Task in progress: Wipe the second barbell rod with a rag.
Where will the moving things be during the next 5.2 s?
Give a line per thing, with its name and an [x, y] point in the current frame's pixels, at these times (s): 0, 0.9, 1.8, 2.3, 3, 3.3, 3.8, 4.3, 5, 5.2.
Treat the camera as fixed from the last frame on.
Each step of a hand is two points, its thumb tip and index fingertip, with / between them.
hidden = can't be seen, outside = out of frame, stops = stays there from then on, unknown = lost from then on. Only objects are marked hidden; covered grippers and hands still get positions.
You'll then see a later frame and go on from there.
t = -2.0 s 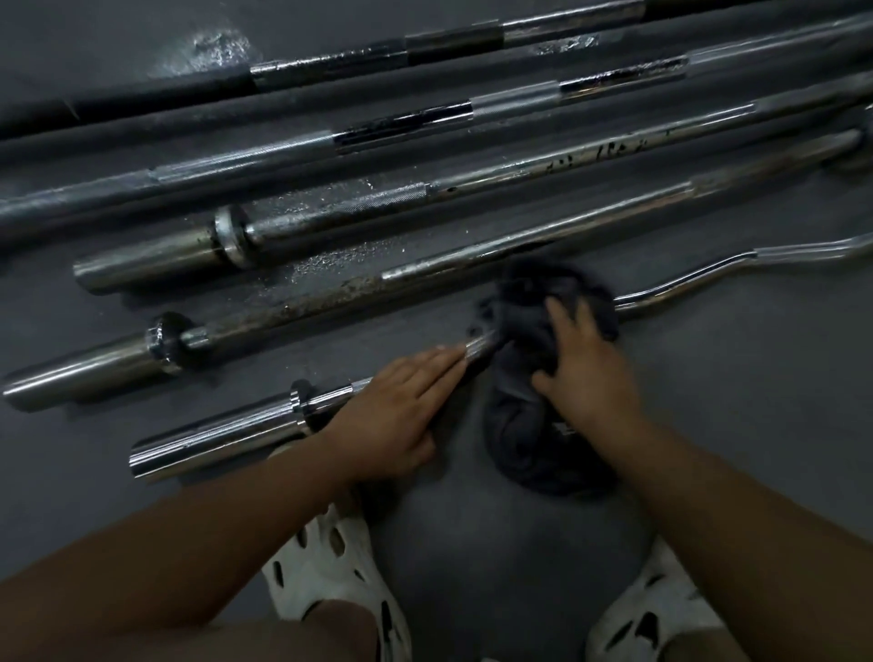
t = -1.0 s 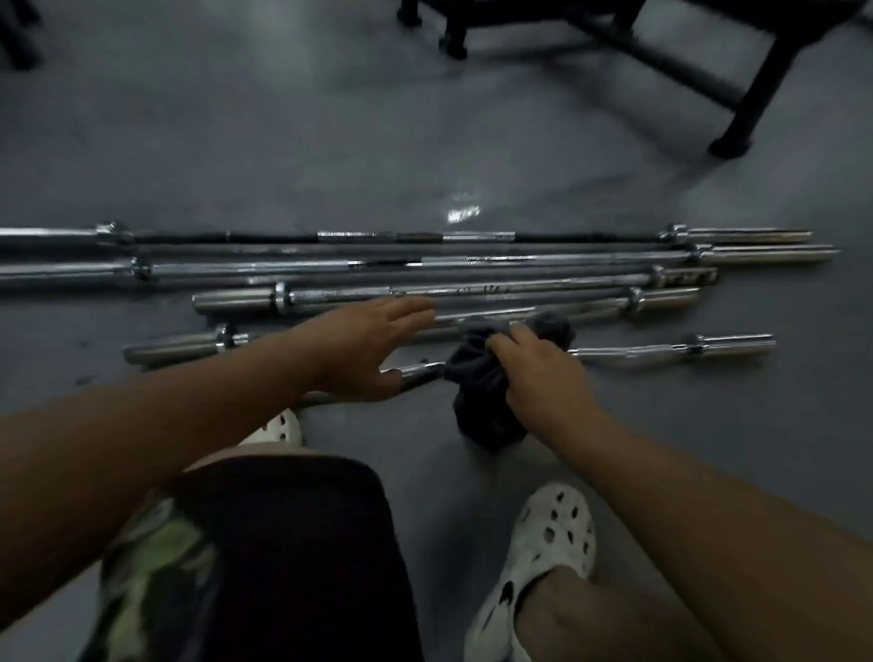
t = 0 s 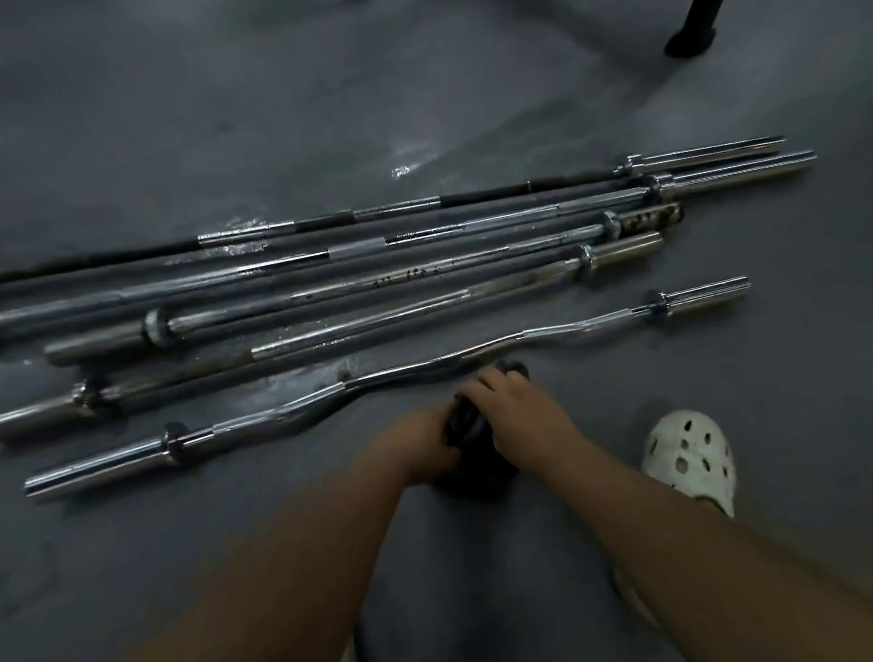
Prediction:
dark gray rag: [480, 437] [499, 474] [499, 474] [499, 474] [489, 474] [509, 474] [534, 446] [579, 380] [616, 371] [619, 376]
chrome EZ curl bar: [432, 364] [438, 359] [454, 426] [452, 416] [447, 394] stops
left hand: [463, 452]/[465, 413] [407, 390]/[408, 362] [419, 439]/[422, 429] [422, 422]/[423, 411] [413, 409]/[414, 399] [420, 429]/[419, 398] [493, 430]/[488, 389] [540, 399]/[532, 342] [602, 387]/[586, 328] [595, 387]/[584, 328]
right hand: [497, 425]/[464, 398] [470, 354]/[474, 359] [494, 412]/[489, 403] [488, 405]/[484, 396] [463, 429]/[480, 413] [484, 472]/[469, 434] [533, 406]/[537, 389] [610, 330]/[610, 314] [630, 326]/[630, 309] [640, 335]/[629, 309]

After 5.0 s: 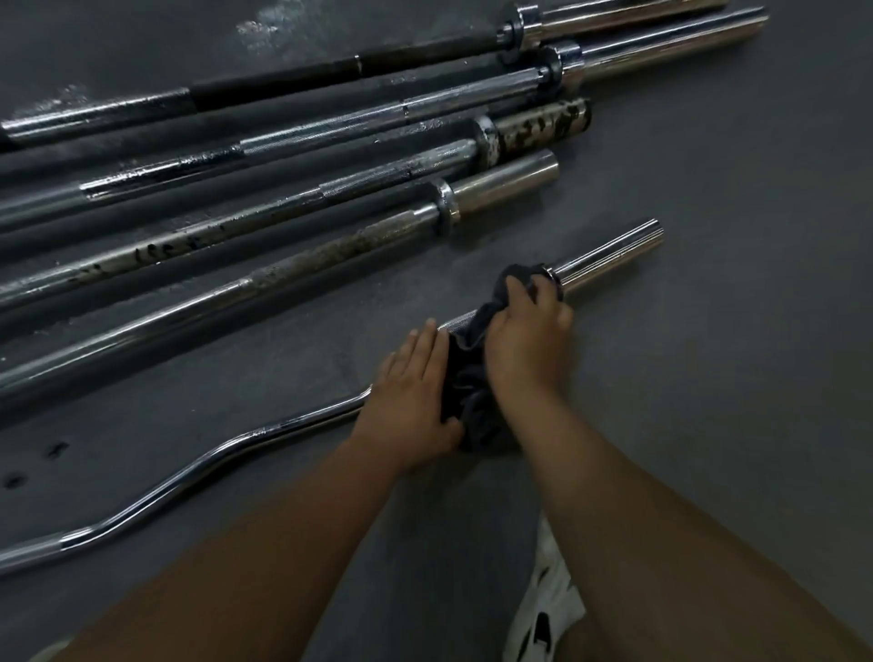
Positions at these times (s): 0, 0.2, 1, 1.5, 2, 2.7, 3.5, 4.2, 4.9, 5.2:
dark gray rag: [488, 366] [492, 372] [487, 375] [465, 378] [437, 407] [430, 422] [383, 453] [372, 450] [350, 471] [354, 475]
left hand: [458, 420]/[440, 325] [449, 420]/[437, 327] [443, 425]/[437, 325] [403, 444]/[397, 374] [356, 475]/[349, 406] [300, 510]/[299, 429] [219, 530]/[196, 452] [238, 542]/[198, 451] [224, 515]/[200, 445] [227, 506]/[193, 428]
right hand: [502, 315]/[504, 284] [515, 326]/[504, 284] [520, 316]/[528, 302] [436, 345]/[441, 307] [444, 374]/[423, 333] [392, 413]/[385, 364] [278, 497]/[263, 445] [315, 442]/[319, 407] [261, 468]/[239, 430] [271, 474]/[241, 433]

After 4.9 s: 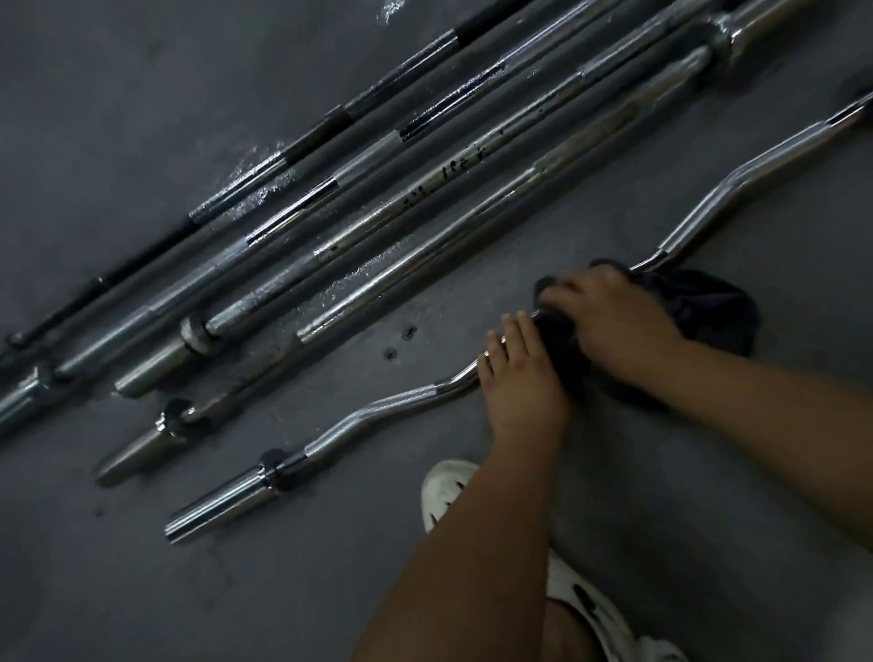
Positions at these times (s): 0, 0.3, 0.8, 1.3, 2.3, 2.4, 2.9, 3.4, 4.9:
dark gray rag: [652, 328] [653, 333] [650, 317] [651, 319] [634, 319] [627, 324] [647, 305] [638, 323] [698, 411]
left hand: [544, 369]/[516, 313] [548, 359]/[516, 293] [541, 372]/[517, 317] [541, 366]/[515, 320] [536, 364]/[507, 316] [536, 365]/[508, 317] [539, 374]/[506, 321] [541, 369]/[508, 314] [572, 470]/[519, 363]
right hand: [578, 321]/[549, 295] [583, 329]/[548, 300] [630, 279]/[621, 242] [547, 340]/[531, 305] [559, 354]/[552, 316] [565, 344]/[562, 316] [591, 327]/[588, 287] [574, 337]/[554, 300] [670, 403]/[630, 342]

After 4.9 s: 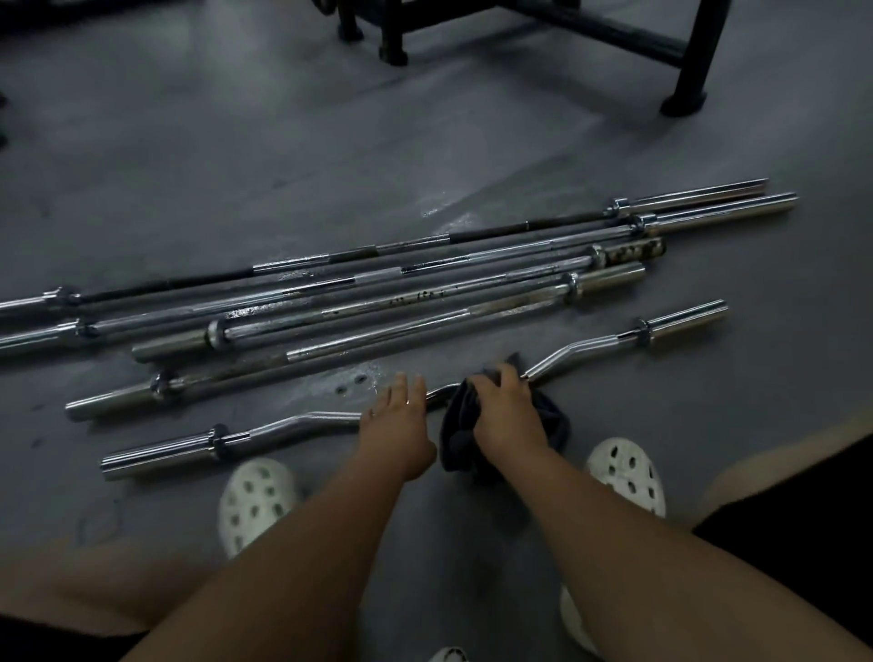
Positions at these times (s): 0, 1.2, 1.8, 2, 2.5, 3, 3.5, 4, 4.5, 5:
dark gray rag: [498, 426] [481, 417] [481, 412] [468, 415] [483, 409] [450, 414] [442, 417] [451, 416] [445, 421] [433, 432]
left hand: [424, 443]/[416, 372] [436, 442]/[406, 397] [432, 437]/[406, 393] [425, 434]/[403, 393] [426, 436]/[404, 393] [427, 434]/[405, 395] [430, 409]/[415, 380] [448, 426]/[438, 403] [403, 425]/[392, 407] [385, 441]/[370, 402]
right hand: [484, 416]/[473, 380] [441, 416]/[423, 391] [471, 411]/[475, 375] [448, 413]/[444, 387] [508, 384]/[521, 365] [465, 389]/[453, 368] [439, 398]/[439, 386] [471, 383]/[458, 371] [398, 421]/[408, 392] [423, 426]/[414, 401]

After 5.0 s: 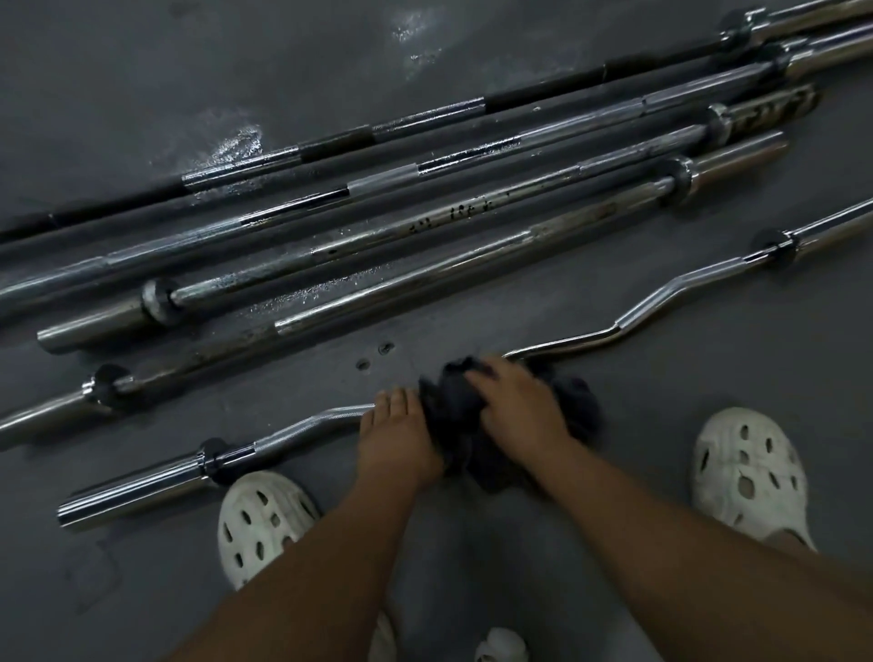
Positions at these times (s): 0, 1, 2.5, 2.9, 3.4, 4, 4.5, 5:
dark gray rag: [502, 419] [502, 404] [472, 418] [476, 424] [487, 425] [489, 422] [489, 428] [460, 450]
left hand: [441, 438]/[408, 382] [422, 432]/[410, 371] [410, 444]/[410, 416] [409, 443]/[388, 379] [421, 462]/[410, 405] [420, 442]/[404, 374] [430, 443]/[414, 373] [411, 463]/[409, 389]
right hand: [488, 412]/[468, 375] [486, 364]/[496, 343] [492, 379]/[480, 349] [454, 380]/[462, 363] [468, 404]/[461, 367] [496, 389]/[494, 352] [455, 395]/[476, 386] [449, 419]/[455, 416]

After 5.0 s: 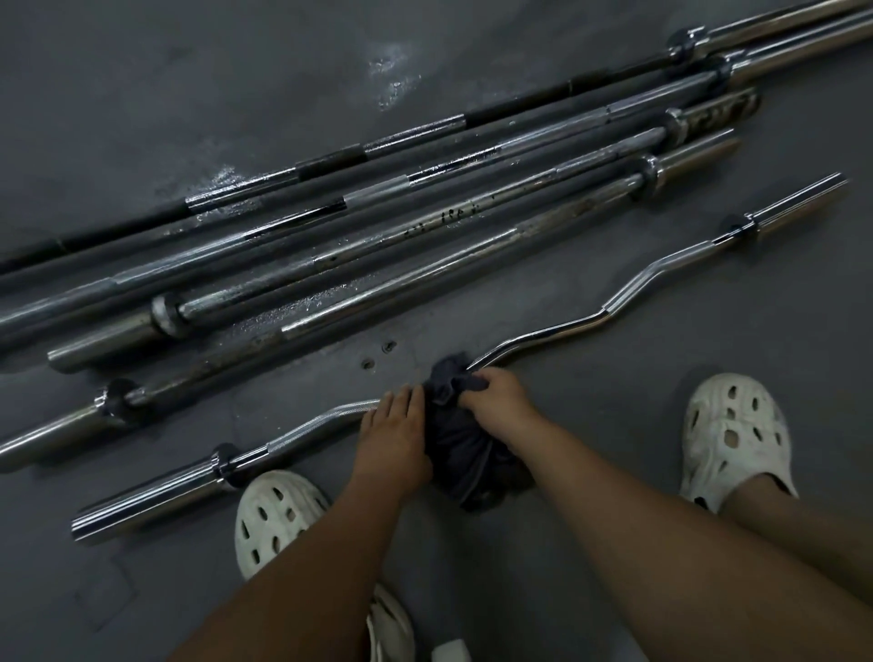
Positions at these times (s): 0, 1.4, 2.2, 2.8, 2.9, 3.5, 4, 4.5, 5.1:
dark gray rag: [468, 434] [446, 491] [435, 442] [423, 443] [407, 456] [422, 441] [413, 444] [394, 450] [378, 459]
left hand: [421, 451]/[414, 381] [300, 503]/[343, 406] [302, 503]/[329, 430] [314, 498]/[331, 424] [314, 498]/[332, 426] [314, 481]/[320, 417] [324, 501]/[325, 417] [330, 502]/[327, 414] [322, 501]/[325, 414]
right hand: [455, 405]/[461, 402] [434, 427]/[430, 405] [372, 449]/[379, 400] [434, 419]/[437, 384] [370, 442]/[370, 405] [446, 411]/[441, 385] [420, 410]/[415, 398] [377, 404]/[375, 404] [376, 416]/[373, 407]

